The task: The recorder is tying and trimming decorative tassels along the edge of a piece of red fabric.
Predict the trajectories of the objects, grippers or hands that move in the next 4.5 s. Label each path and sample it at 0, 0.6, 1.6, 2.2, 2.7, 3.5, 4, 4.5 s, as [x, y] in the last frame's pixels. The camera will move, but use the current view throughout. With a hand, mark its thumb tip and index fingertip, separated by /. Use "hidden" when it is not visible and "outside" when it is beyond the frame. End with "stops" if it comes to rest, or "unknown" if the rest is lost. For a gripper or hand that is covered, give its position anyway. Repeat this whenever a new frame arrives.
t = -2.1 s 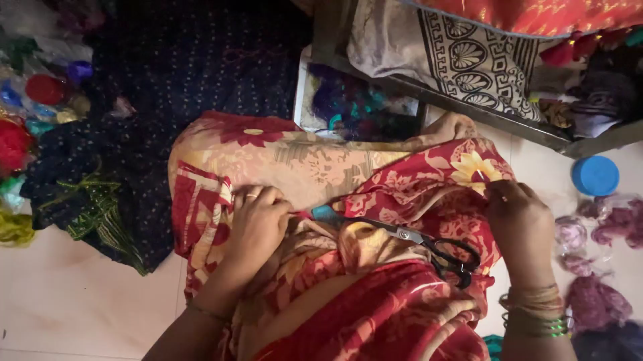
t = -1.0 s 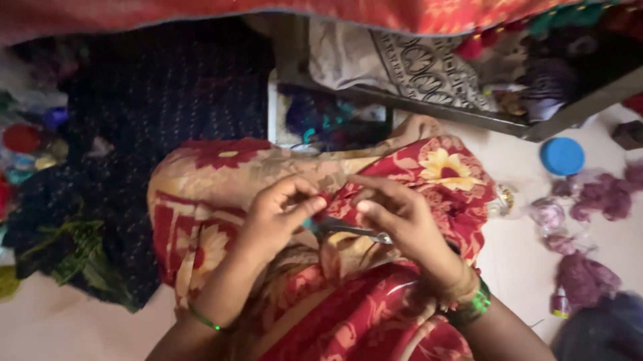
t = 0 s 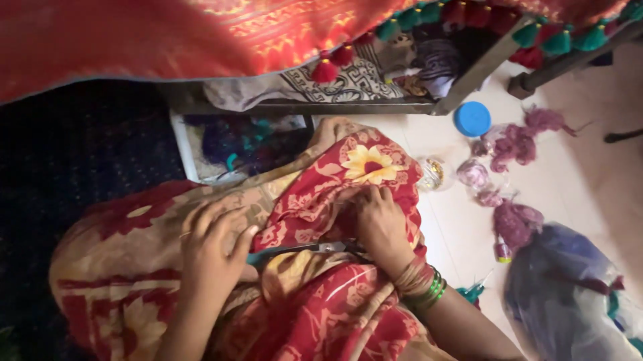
green silk thread bundle: hidden hidden hidden hidden [503, 275] [374, 232] [377, 161] [409, 170]
maroon silk thread bundle: hidden [472, 165] [519, 218] hidden hidden hidden hidden hidden
left hand: [251, 229]/[239, 211] [305, 139]/[304, 140] [324, 169]/[326, 138] [284, 184]/[286, 181] [296, 193]/[300, 184] [445, 197]/[446, 166] [372, 178]/[374, 179] [324, 205]/[329, 183]
right hand: [365, 215]/[363, 205] [498, 154]/[499, 159] [520, 217]/[519, 211] [489, 253]/[493, 248] [511, 254]/[516, 250] [489, 164]/[486, 149] outside outside

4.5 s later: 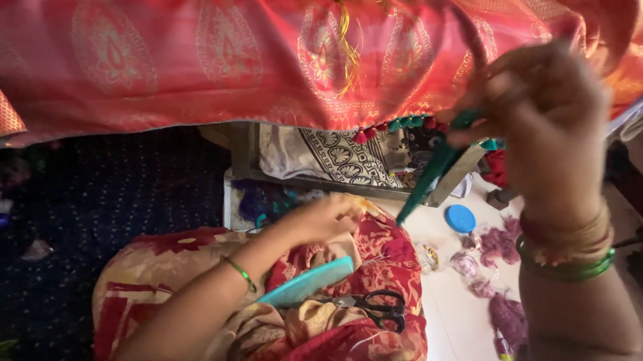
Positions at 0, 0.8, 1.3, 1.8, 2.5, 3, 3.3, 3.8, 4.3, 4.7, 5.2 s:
turquoise plastic comb: [306, 283] [306, 283] [306, 283] [306, 283] [306, 283] [279, 302] [346, 323] [452, 291] [430, 302] [463, 276] [337, 271]
green silk thread bundle: [432, 170] [392, 159] [427, 137] [374, 169] [314, 204] [302, 180] [350, 219] [408, 265] [398, 272] [390, 256] [364, 235]
left hand: [354, 228]/[358, 214] [385, 156]/[385, 145] [385, 199]/[383, 207] [356, 219]/[355, 219] [305, 183]/[308, 181] [302, 172]/[306, 167] [410, 239]/[415, 232] [374, 258]/[376, 258] [364, 262]/[364, 266] [350, 240]/[351, 244] [354, 229]/[353, 223]
right hand: [505, 79]/[505, 61] [417, 140]/[416, 133] [512, 48]/[510, 50] unknown

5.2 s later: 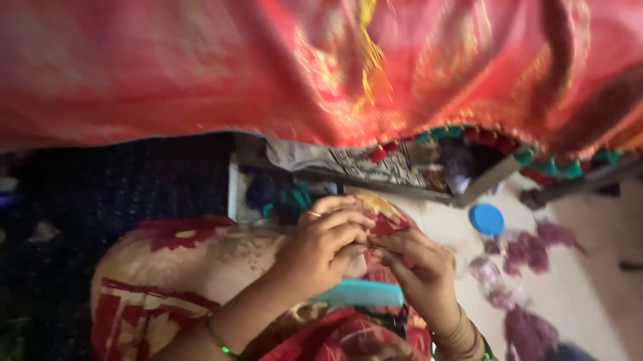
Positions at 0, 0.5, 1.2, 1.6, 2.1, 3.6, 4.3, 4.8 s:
turquoise plastic comb: [354, 294] [354, 294] [354, 294] [354, 294] [354, 294] [311, 303] [332, 299] [332, 299]
green silk thread bundle: [371, 249] [341, 223] hidden hidden [344, 211] [336, 225] [343, 191] [350, 191]
red silk fabric with tassels: [321, 70] [321, 70] [309, 90] [291, 104] [287, 80] [294, 81] [304, 96] [306, 89]
left hand: [358, 248]/[358, 241] [348, 173]/[356, 171] [350, 190]/[361, 198] [354, 185]/[354, 202] [354, 168]/[371, 175] [343, 187]/[352, 187] [338, 187]/[339, 180] [353, 195]/[351, 189]
right hand: [383, 258]/[375, 238] [369, 196]/[368, 197] [367, 201]/[363, 193] [394, 200]/[399, 199] [378, 175]/[384, 172] [353, 290]/[338, 288] [366, 185]/[359, 198] [372, 172]/[361, 162]

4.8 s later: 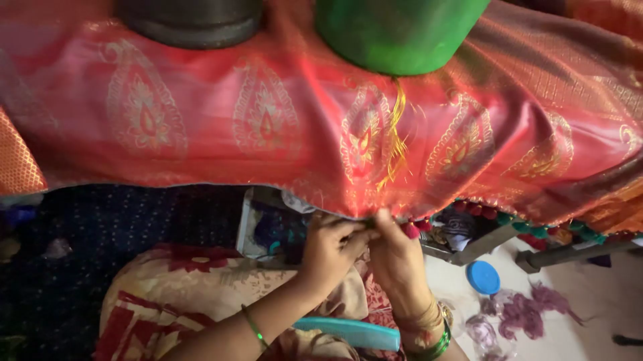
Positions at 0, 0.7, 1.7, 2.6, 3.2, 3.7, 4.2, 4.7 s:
green silk thread bundle: [368, 227] [378, 247] [377, 245] [379, 237] [375, 233] [372, 227] [379, 237] hidden
left hand: [371, 231]/[369, 225] [381, 224]/[385, 221] [371, 228]/[378, 234] [375, 219]/[382, 227] [369, 215]/[376, 221] [364, 210]/[373, 215] [374, 220]/[384, 229] [370, 224]/[381, 225]
right hand: [389, 212]/[380, 201] [395, 248]/[395, 247] [398, 317]/[402, 305] [433, 315]/[428, 314] [601, 316]/[599, 324] [595, 306]/[590, 308] [385, 277]/[387, 250] [361, 272]/[359, 237]

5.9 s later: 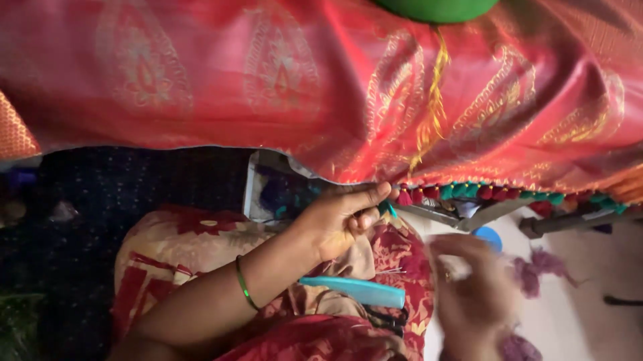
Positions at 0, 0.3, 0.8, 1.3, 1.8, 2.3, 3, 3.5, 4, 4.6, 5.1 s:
green silk thread bundle: [388, 209] [388, 200] [389, 198] [383, 210] [377, 223] [370, 238] [364, 230] [367, 221] [394, 221] [380, 221] hidden
red silk fabric with tassels: [347, 95] [351, 88] [354, 90] [354, 92] [363, 94] [351, 98] [352, 102] [358, 98] [346, 87] [353, 90] [368, 83]
bunch of gold threads: [434, 100] [434, 100] [434, 100] [434, 100] [434, 100] [434, 100] [434, 100] [434, 100] [457, 126] [565, 68] [565, 68]
left hand: [380, 187]/[389, 197] [381, 182]/[390, 191] [379, 182]/[390, 188] [384, 185]/[383, 176] [390, 194]/[386, 180] [404, 214]/[418, 186] [400, 206]/[409, 187] [400, 201]/[404, 194] [415, 203]/[415, 173] [406, 202]/[408, 179] [396, 201]/[401, 197]
right hand: [436, 248]/[446, 244] [370, 241]/[384, 232] [401, 260]/[410, 235] [429, 264]/[438, 225] [469, 255]/[468, 238] [427, 217]/[423, 206] [458, 231]/[457, 217] [502, 231]/[508, 212] [476, 52]/[450, 40] [435, 210]/[425, 186] [443, 214]/[410, 193]

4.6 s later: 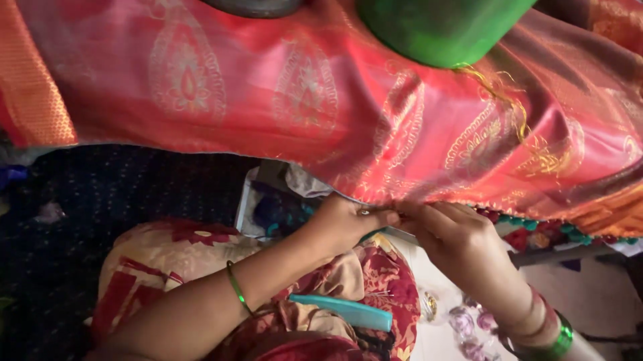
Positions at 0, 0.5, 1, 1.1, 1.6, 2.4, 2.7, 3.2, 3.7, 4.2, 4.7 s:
green silk thread bundle: [370, 236] hidden hidden hidden [352, 236] [356, 246] [386, 218] [360, 219] [351, 225] [373, 215] [386, 216]
red silk fabric with tassels: [352, 115] [366, 110] [362, 101] [363, 102] [361, 108] [373, 115] [377, 120] [375, 127] [376, 127] [374, 115] [368, 118]
left hand: [394, 219]/[397, 199] [385, 218]/[390, 215] [375, 206]/[377, 199] [378, 212]/[382, 198] [370, 214]/[373, 207] [379, 223]/[383, 219] [379, 222]/[378, 214] [381, 224]/[379, 219] [379, 225]/[374, 219] [386, 219]/[384, 214] [388, 228]/[377, 214]
right hand: [420, 226]/[412, 203] [428, 228]/[400, 207] [393, 186]/[385, 179] [393, 188]/[387, 180] [419, 224]/[408, 213] [396, 228]/[394, 212] [421, 249]/[401, 232] [398, 222]/[400, 200] [408, 231]/[388, 213] [414, 212]/[415, 207] [398, 218]/[391, 214]

